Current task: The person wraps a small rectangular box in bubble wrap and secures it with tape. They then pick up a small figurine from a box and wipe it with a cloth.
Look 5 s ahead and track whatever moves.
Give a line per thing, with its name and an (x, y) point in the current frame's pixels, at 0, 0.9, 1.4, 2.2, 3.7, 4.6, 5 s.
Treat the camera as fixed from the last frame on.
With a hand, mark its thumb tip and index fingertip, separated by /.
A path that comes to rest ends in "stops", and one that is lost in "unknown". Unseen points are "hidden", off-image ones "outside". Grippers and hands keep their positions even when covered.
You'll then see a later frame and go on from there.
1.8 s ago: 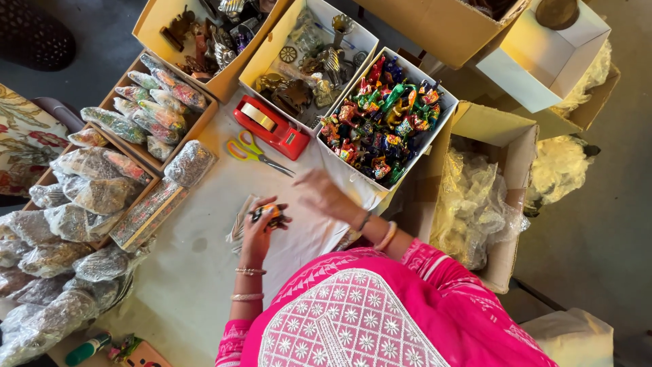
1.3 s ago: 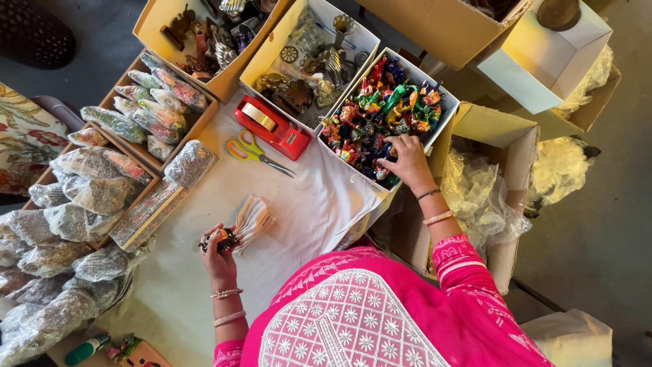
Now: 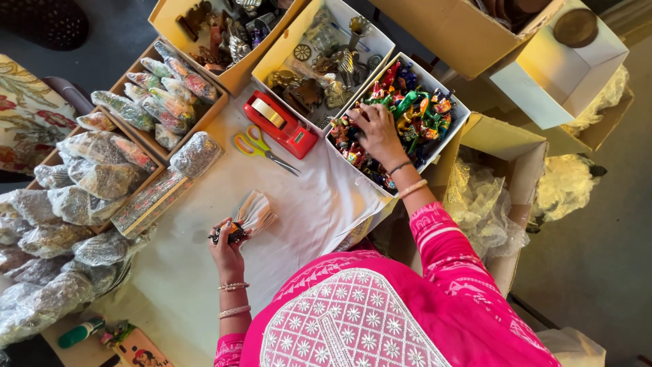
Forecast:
small whitish wiping cloth: (255, 213) (255, 213) (255, 213) (255, 213) (236, 208) (229, 216) (223, 213)
black and orange painted figurine: (230, 233) (230, 240) (240, 238) (346, 128) hidden hidden hidden
teal horse figurine with red saddle: hidden hidden hidden (390, 105) (193, 266) (192, 246) (225, 244)
left hand: (227, 226)/(228, 219) (226, 230)/(227, 225) (239, 229)/(240, 223) (358, 135)/(347, 118) (199, 262)/(198, 246) (179, 244)/(194, 227) (222, 225)/(230, 226)
right hand: (360, 134)/(351, 113) (355, 131)/(356, 114) (360, 126)/(361, 118) (387, 107)/(394, 105) (243, 216)/(244, 210) (239, 222)/(234, 220) (219, 194)/(223, 197)

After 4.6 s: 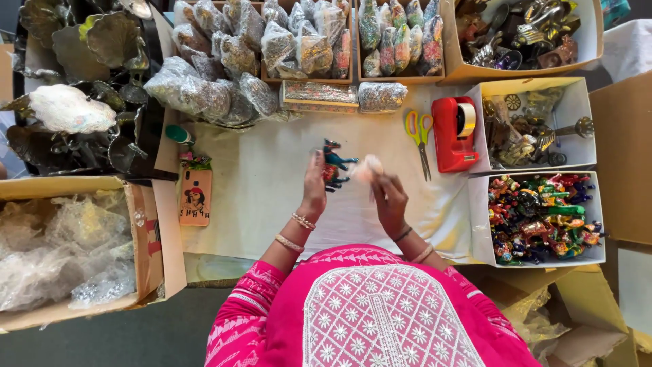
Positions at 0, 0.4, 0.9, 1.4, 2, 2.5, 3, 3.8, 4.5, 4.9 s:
small whitish wiping cloth: (368, 169) (346, 161) (363, 178) (365, 177) (411, 189) (400, 191) (410, 179) (383, 181) (379, 176) (340, 219)
teal horse figurine with red saddle: (334, 167) (354, 188) (355, 187) (350, 173) (342, 172) (335, 169) (304, 177) stops
crumpled bubble wrap sheet: (37, 279) (37, 279) (37, 279) (37, 279) (37, 279) (37, 279) (37, 279) (37, 279) (10, 281) (54, 241)
left hand: (314, 154)/(331, 153) (355, 171)/(354, 176) (356, 175)/(356, 179) (347, 166)/(349, 160) (344, 158)/(342, 158) (329, 177)/(320, 166) (100, 236)/(96, 238) (82, 238)/(81, 241) (35, 279)/outside (86, 241)/(83, 234)
right hand: (374, 182)/(372, 176) (364, 145)/(358, 149) (360, 183)/(369, 184) (375, 179)/(356, 190) (414, 199)/(418, 196) (409, 204)/(414, 190) (416, 190)/(421, 180) (393, 161)/(397, 151) (378, 171)/(377, 164) (326, 163)/(323, 160)

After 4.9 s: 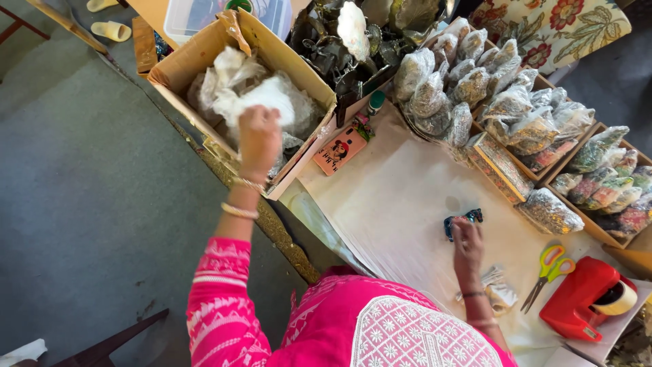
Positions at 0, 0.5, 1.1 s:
crumpled bubble wrap sheet: (263, 103) (261, 113) (316, 109)
left hand: (272, 121)/(278, 115) (293, 152)/(288, 127) (271, 130)/(269, 125)
right hand: (454, 228)/(455, 223) (299, 154)/(290, 115) (348, 110)/(342, 108)

